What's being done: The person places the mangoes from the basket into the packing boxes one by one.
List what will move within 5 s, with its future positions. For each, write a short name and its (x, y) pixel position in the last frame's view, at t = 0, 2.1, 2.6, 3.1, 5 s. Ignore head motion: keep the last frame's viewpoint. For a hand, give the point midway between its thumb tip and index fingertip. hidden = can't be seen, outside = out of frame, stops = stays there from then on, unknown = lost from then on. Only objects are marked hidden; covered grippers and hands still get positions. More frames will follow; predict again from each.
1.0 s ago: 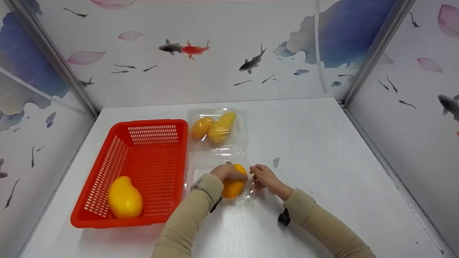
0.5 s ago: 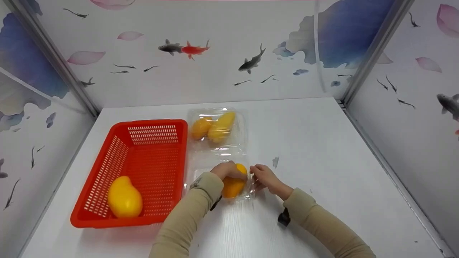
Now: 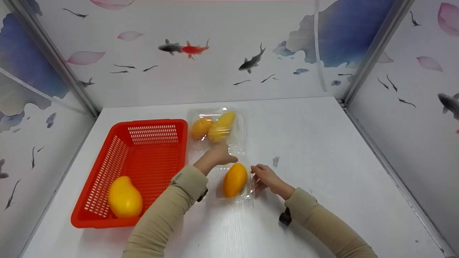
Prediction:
large yellow mango: (125, 198) hidden hidden (141, 178) (211, 167)

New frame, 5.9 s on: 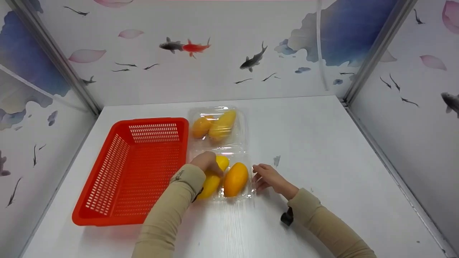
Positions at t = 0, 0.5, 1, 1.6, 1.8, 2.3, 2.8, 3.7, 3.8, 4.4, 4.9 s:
clear plastic clamshell box: (222, 178) (222, 178) (222, 178) (222, 178) (223, 179) (223, 180) (225, 179) (230, 178) stops
right hand: (256, 171) (256, 171) (256, 172) (255, 172) (254, 174) (254, 174) (255, 174) (263, 172) (264, 172) (265, 170) (268, 169)

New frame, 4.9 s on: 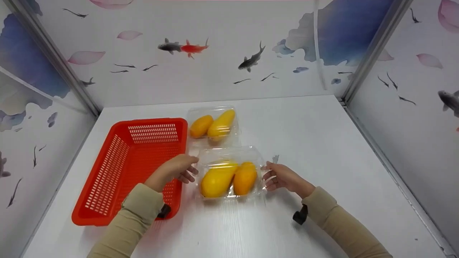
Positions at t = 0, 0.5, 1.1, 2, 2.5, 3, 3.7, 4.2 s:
small orange mango: (245, 178) (245, 178) (245, 178) (245, 178) (245, 178) (238, 173) (230, 161) hidden
large yellow mango: (218, 180) (218, 180) (218, 180) (218, 180) (218, 180) (216, 176) (207, 165) hidden
clear plastic clamshell box: (230, 175) (230, 175) (230, 175) (229, 175) (229, 175) (228, 175) (218, 165) hidden
left hand: (203, 163) (210, 190) (212, 214) (204, 193) (204, 192) (203, 192) (201, 183) unknown
right hand: (266, 169) (265, 176) (265, 184) (262, 184) (262, 185) (261, 184) (250, 173) unknown

